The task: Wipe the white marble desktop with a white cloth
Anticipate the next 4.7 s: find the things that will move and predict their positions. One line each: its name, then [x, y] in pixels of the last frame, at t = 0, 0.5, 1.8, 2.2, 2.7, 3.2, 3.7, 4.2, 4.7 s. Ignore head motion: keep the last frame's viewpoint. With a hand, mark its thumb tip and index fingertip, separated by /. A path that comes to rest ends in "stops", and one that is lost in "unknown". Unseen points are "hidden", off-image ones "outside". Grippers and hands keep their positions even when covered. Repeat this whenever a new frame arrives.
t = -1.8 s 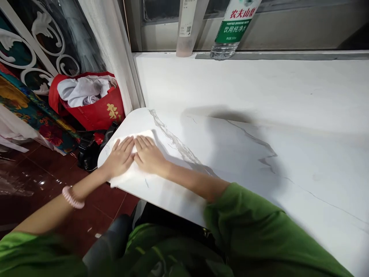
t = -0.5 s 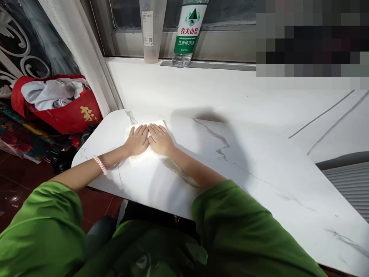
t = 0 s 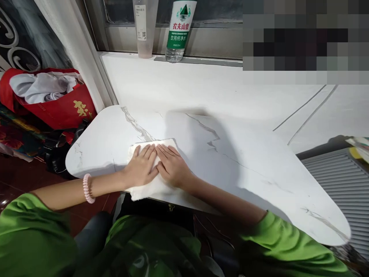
white cloth: [155, 168] [164, 125] [186, 135] [188, 130] [205, 182] [206, 140] [207, 134] [229, 185] [222, 134]
left hand: [158, 165]/[158, 150] [164, 120]/[166, 113] [186, 131]/[188, 122] [188, 128]/[190, 119] [214, 179]/[212, 159] [209, 137]/[210, 126] [210, 131]/[210, 121] [238, 184]/[234, 163] [225, 131]/[224, 120]
right hand: [160, 161]/[154, 148] [168, 118]/[167, 113] [190, 130]/[188, 122] [193, 127]/[190, 119] [216, 177]/[211, 159] [212, 135]/[208, 127] [213, 131]/[209, 122] [240, 182]/[234, 160] [228, 130]/[222, 121]

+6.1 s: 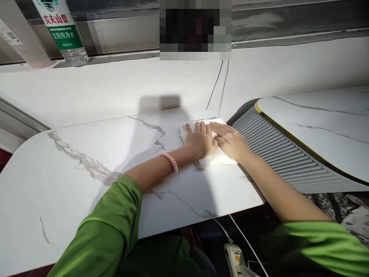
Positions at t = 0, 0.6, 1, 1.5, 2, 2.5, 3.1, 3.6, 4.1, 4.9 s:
white cloth: [211, 144] [192, 120] [198, 142] [194, 185] [175, 129] [173, 137] [170, 194] [157, 130] [156, 138] [144, 170]
left hand: [212, 138]/[207, 125] [196, 113]/[192, 105] [203, 139]/[199, 126] [198, 181]/[195, 160] [176, 124]/[177, 115] [174, 133]/[173, 122] [174, 191]/[172, 167] [156, 125]/[157, 116] [156, 136]/[155, 125] [141, 165]/[142, 149]
right hand: [215, 135]/[204, 126] [198, 113]/[191, 106] [205, 138]/[198, 127] [202, 178]/[190, 158] [175, 122]/[171, 116] [177, 131]/[171, 121] [176, 187]/[168, 165] [159, 124]/[154, 119] [159, 134]/[154, 125] [146, 165]/[142, 150]

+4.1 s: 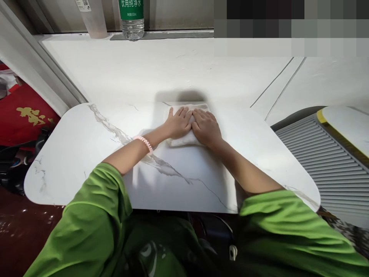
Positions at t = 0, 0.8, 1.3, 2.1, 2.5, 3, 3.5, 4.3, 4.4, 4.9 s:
white cloth: [189, 125] [173, 153] [164, 116] [153, 180] [142, 158] [135, 117] [131, 147] [116, 133] [114, 125] [110, 127]
left hand: [191, 123]/[191, 112] [173, 147]/[174, 133] [164, 110]/[167, 102] [155, 174]/[159, 157] [142, 155]/[147, 140] [133, 113]/[137, 104] [130, 145]/[130, 131] [112, 131]/[114, 120] [110, 121]/[113, 111] [105, 124]/[108, 114]
right hand: [194, 122]/[189, 112] [177, 148]/[175, 134] [167, 112]/[166, 103] [154, 179]/[157, 157] [143, 157]/[145, 140] [136, 113]/[135, 106] [132, 145]/[130, 132] [116, 131]/[114, 120] [115, 121]/[113, 112] [108, 125]/[108, 114]

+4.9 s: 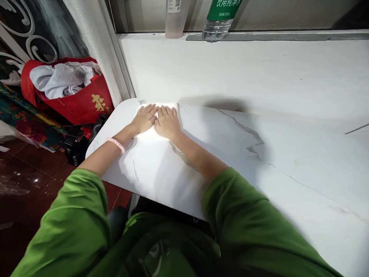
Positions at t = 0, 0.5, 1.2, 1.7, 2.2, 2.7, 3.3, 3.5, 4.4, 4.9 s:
white cloth: [156, 122] [112, 161] [140, 111] [141, 122] [145, 176] [154, 124] [162, 124] [165, 143] [174, 131] [178, 123]
left hand: [153, 117]/[157, 108] [110, 155]/[114, 142] [138, 106]/[143, 100] [138, 119]/[142, 110] [146, 173]/[146, 154] [152, 121]/[153, 111] [161, 120]/[162, 110] [165, 139]/[165, 127] [174, 128]/[174, 117] [177, 119]/[179, 110]
right hand: [157, 119]/[158, 108] [111, 161]/[114, 141] [140, 107]/[142, 101] [142, 120]/[142, 111] [147, 177]/[144, 156] [156, 122]/[154, 112] [165, 121]/[163, 111] [169, 142]/[166, 129] [179, 128]/[174, 119] [183, 119]/[180, 110]

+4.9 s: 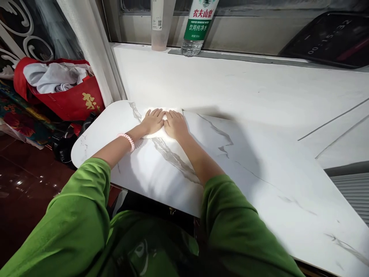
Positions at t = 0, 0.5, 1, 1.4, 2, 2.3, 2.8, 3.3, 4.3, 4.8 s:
white cloth: [163, 124] [159, 174] [167, 151] [182, 125] [186, 150] [194, 186] [199, 134] [207, 138] [216, 130] [221, 154]
left hand: [162, 121]/[164, 113] [161, 169]/[163, 154] [166, 150]/[169, 138] [182, 122]/[185, 116] [189, 148]/[189, 136] [201, 184]/[201, 164] [201, 131]/[203, 122] [208, 135]/[209, 125] [221, 124]/[222, 116] [229, 151]/[229, 138]
right hand: [167, 120]/[165, 113] [161, 171]/[162, 154] [169, 151]/[167, 137] [186, 123]/[183, 116] [191, 149]/[188, 136] [201, 184]/[201, 161] [204, 130]/[199, 122] [212, 134]/[208, 126] [225, 124]/[217, 119] [232, 152]/[227, 138]

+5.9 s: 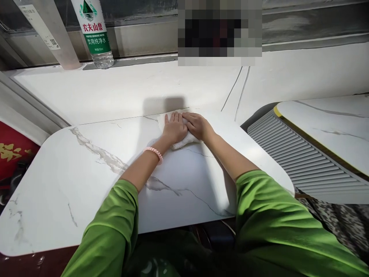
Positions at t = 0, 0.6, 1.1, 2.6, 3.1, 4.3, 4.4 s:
white cloth: [180, 129] [226, 185] [229, 147] [209, 166] [193, 132] [174, 131] [173, 130]
left hand: [184, 124]/[180, 115] [235, 182]/[225, 159] [235, 144]/[227, 129] [217, 162]/[213, 146] [198, 127]/[194, 117] [174, 126]/[173, 117] [173, 125]/[172, 117]
right hand: [187, 122]/[179, 116] [238, 178]/[224, 161] [238, 140]/[228, 130] [218, 160]/[211, 146] [200, 125]/[193, 118] [177, 124]/[171, 119] [176, 124]/[171, 118]

